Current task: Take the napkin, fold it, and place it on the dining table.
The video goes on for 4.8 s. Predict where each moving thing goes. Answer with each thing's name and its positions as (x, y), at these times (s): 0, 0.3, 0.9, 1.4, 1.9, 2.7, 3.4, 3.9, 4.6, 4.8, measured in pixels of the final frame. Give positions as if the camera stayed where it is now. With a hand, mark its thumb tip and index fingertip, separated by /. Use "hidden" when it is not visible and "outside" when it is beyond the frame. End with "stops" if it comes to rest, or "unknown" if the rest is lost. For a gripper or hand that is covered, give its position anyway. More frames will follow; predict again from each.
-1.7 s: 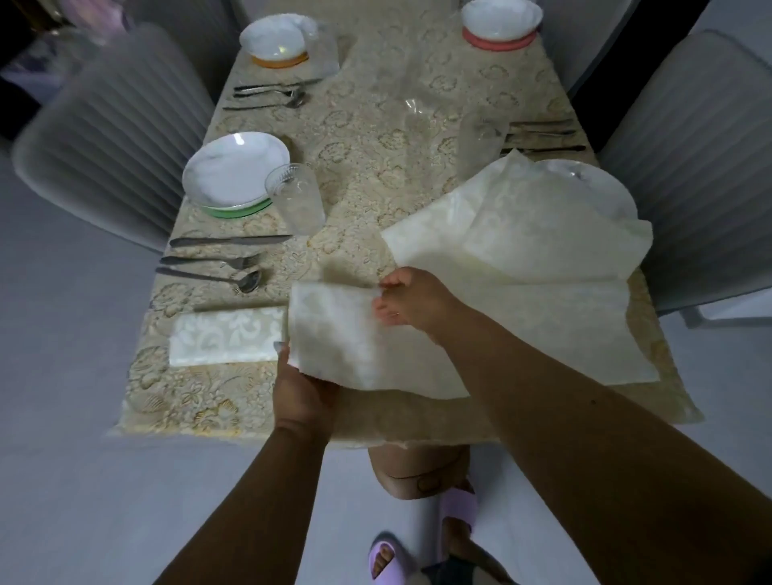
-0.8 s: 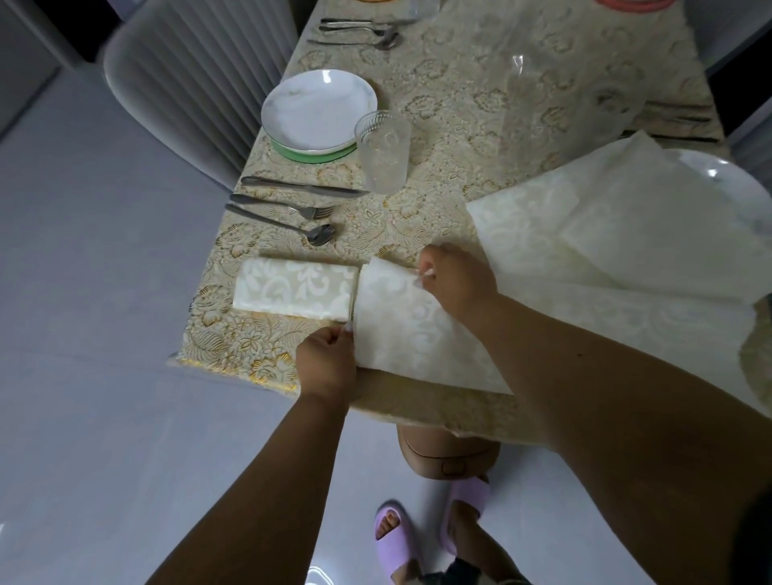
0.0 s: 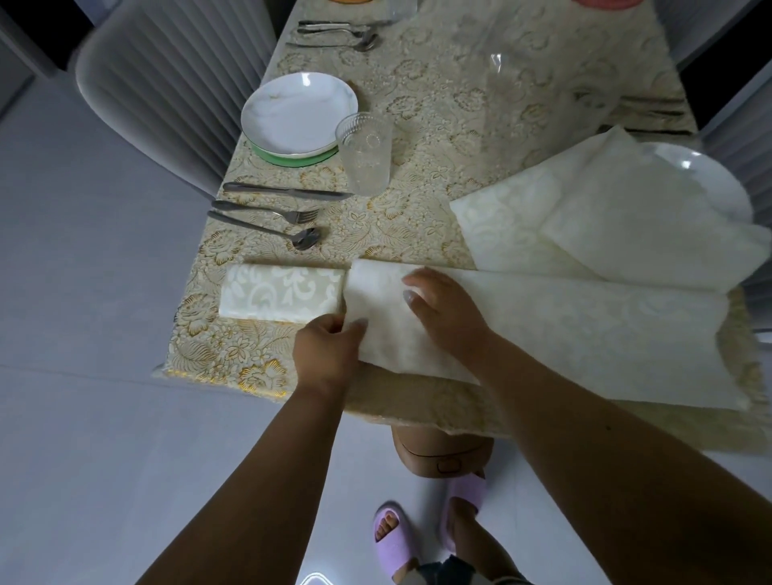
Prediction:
cream patterned cloth napkin: (537, 332) (625, 329) (622, 329) (621, 337) (618, 336) (570, 228) (475, 312) (474, 324) (471, 308) (471, 311)
left hand: (365, 316)/(364, 325) (484, 279)/(485, 291) (611, 369)/(598, 324) (605, 378)/(598, 327) (607, 370)/(586, 326) (553, 178)/(535, 192) (424, 354)/(444, 353) (422, 360)/(445, 361) (417, 310)/(410, 331) (419, 311)/(403, 322)
right hand: (407, 293)/(405, 289) (497, 226)/(458, 284) (689, 316)/(695, 324) (704, 330)/(709, 338) (679, 323)/(698, 327) (647, 226)/(663, 212) (524, 353)/(532, 338) (546, 282)/(506, 336) (516, 312)/(554, 334) (519, 314)/(543, 345)

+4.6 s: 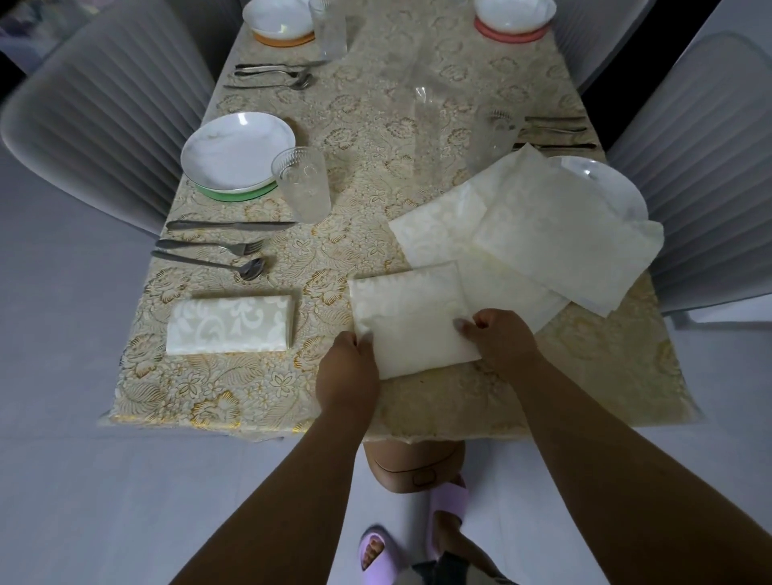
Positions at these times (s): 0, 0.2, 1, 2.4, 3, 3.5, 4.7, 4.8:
cream patterned cloth napkin: (413, 320) (414, 321) (418, 294) (427, 284) (421, 276) (408, 286) (211, 310) (206, 308)
left hand: (362, 327)/(359, 348) (364, 328)/(352, 340) (414, 375)/(409, 336) (383, 291)/(375, 275) (411, 301)/(396, 273) (396, 293)/(376, 279) (229, 313)/(225, 295) (232, 317)/(227, 301)
right hand: (455, 319)/(488, 335) (458, 320)/(481, 347) (394, 337)/(403, 309) (446, 273)/(460, 288) (410, 290)/(416, 281) (417, 293)/(423, 262) (270, 308)/(291, 293) (254, 309)/(264, 286)

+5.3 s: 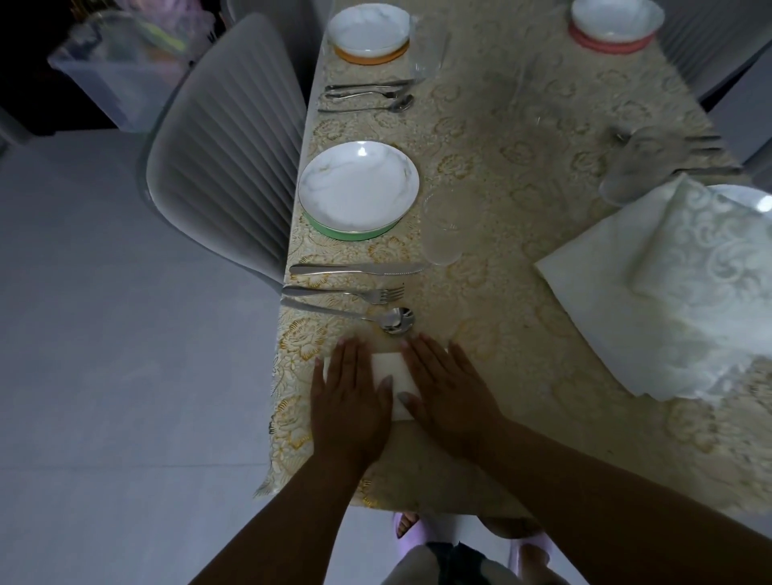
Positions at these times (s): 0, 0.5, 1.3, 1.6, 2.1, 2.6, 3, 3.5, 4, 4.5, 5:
cream patterned cloth napkin: (388, 376) (431, 389) (489, 384) stops
cream patterned cloth napkin: (706, 259) (706, 259) (694, 259) (675, 267) (696, 292) (677, 271) (666, 242) (635, 233) (598, 139) (629, 78) (622, 100)
cream patterned cloth napkin: (609, 302) (609, 302) (609, 302) (609, 302) (609, 302) (665, 357) (656, 351) (630, 330) (588, 209) (621, 166) (656, 200)
left hand: (385, 373)/(359, 348) (403, 366)/(372, 335) (650, 324)/(597, 299) (707, 317)/(658, 300) outside outside (771, 111)/(752, 150) (744, 160)/(750, 170) outside outside (749, 1)/outside
right hand: (402, 381)/(412, 347) (426, 381)/(429, 341) (757, 301)/outside outside outside (763, 267)/outside outside outside (691, 200)/(604, 227) (735, 138)/(672, 171) outside/(726, 142)

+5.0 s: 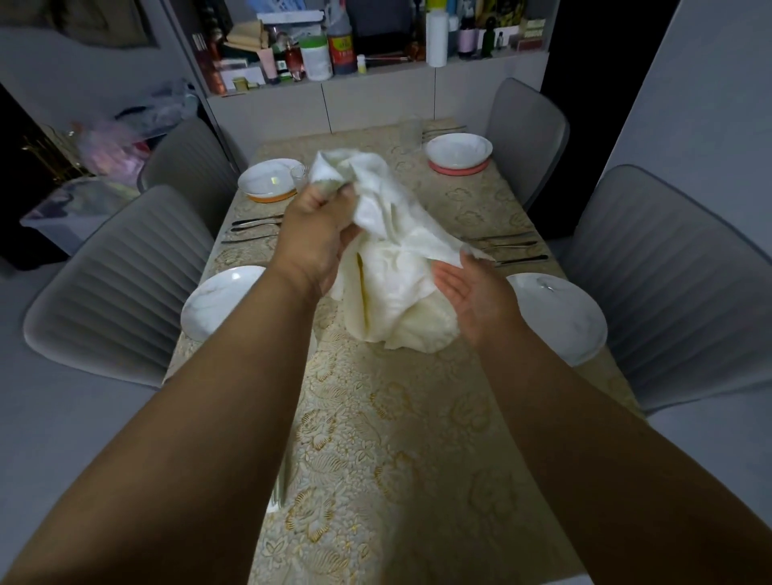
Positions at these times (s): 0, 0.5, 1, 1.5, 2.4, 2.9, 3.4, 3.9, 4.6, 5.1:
cream patterned cloth napkin: (398, 229) (393, 231) (369, 190) (400, 307) (428, 384) (432, 429) (421, 421) (420, 384) (426, 355) (425, 362)
cream patterned cloth napkin: (386, 308) (368, 306) (337, 279) (392, 297) stops
left hand: (359, 196)/(365, 183) (332, 179)/(333, 161) (323, 101)/(326, 88) (395, 371)/(402, 381) (350, 457)/(347, 424) (312, 564)/(317, 534) outside/(389, 540) (370, 525)/(369, 509) (310, 411)/(307, 410) (395, 476)/(382, 445)
right hand: (461, 247)/(449, 257) (470, 266)/(421, 278) (438, 217)/(400, 227) (422, 343)/(422, 341) (548, 367)/(553, 360) (597, 511)/(572, 504) (582, 462)/(576, 467) (529, 361)/(545, 364) (496, 323)/(508, 321) (538, 377)/(567, 394)

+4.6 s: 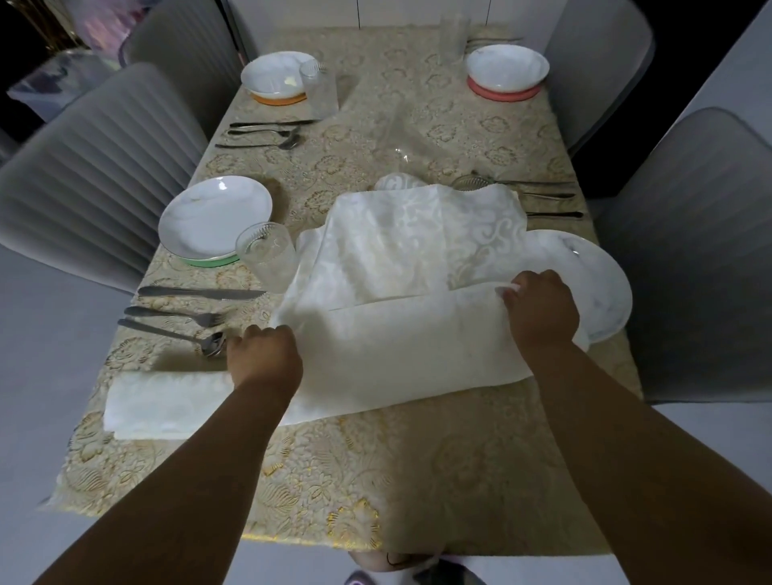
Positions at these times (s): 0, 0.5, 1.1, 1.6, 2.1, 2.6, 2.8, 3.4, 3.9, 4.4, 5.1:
cream patterned cloth napkin: (416, 308) (414, 315) (432, 351) (444, 428) (430, 423) (428, 411) (428, 412) (443, 413) (441, 453) (447, 471) (446, 473)
left hand: (280, 346)/(278, 344) (360, 426)/(353, 392) (317, 485)/(343, 442) (327, 575)/(349, 544) (331, 417)/(320, 403) (324, 395)/(311, 395) (329, 380)/(318, 360) (357, 304)/(350, 301) (338, 437)/(344, 439) (329, 515)/(332, 522) (289, 539)/(311, 521)
right hand: (503, 284)/(518, 284) (536, 351)/(565, 374) (580, 410)/(610, 419) (618, 534)/(658, 547) (506, 429)/(524, 417) (508, 398)/(530, 405) (499, 360)/(517, 343) (479, 310)/(495, 294) (537, 434)/(536, 430) (572, 526)/(570, 517) (570, 540)/(559, 525)

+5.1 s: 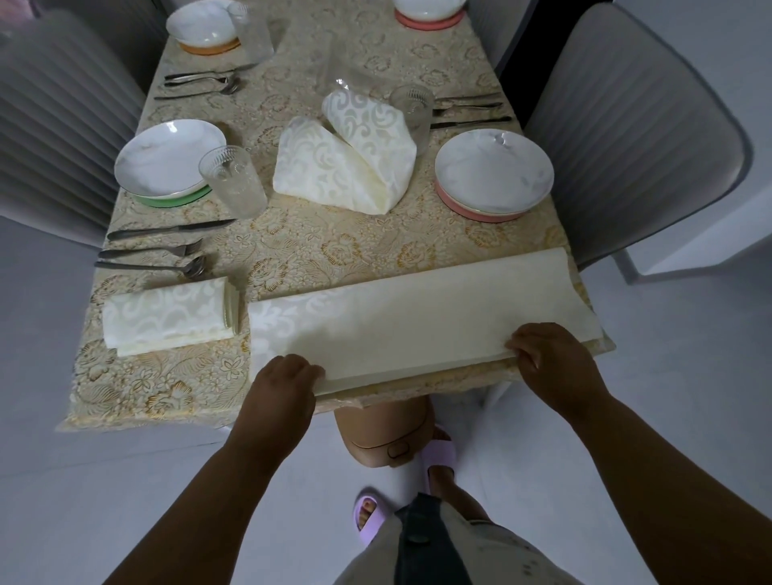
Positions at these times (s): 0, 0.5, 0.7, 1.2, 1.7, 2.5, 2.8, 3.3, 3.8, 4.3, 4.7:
cream patterned cloth napkin: (420, 323) (409, 325) (413, 323) (430, 324) (433, 322) (469, 323) (478, 320) (493, 312) (479, 313) (475, 318) (474, 318)
left hand: (298, 398)/(313, 379) (367, 332)/(364, 307) (391, 352)/(373, 311) (299, 358)/(242, 358) (302, 320)/(292, 323) (429, 282)/(430, 291) (437, 308)/(430, 296) (471, 316)/(461, 297) (444, 270)/(435, 253) (426, 305)/(420, 296) (420, 291)/(400, 296)
right hand: (523, 356)/(513, 347) (424, 307)/(422, 286) (396, 331)/(405, 299) (365, 351)/(379, 316) (363, 348)/(367, 303) (478, 278)/(488, 287) (476, 294)/(497, 297) (519, 264)/(532, 288) (523, 272)/(530, 285) (520, 265)/(525, 285) (531, 260)/(533, 270)

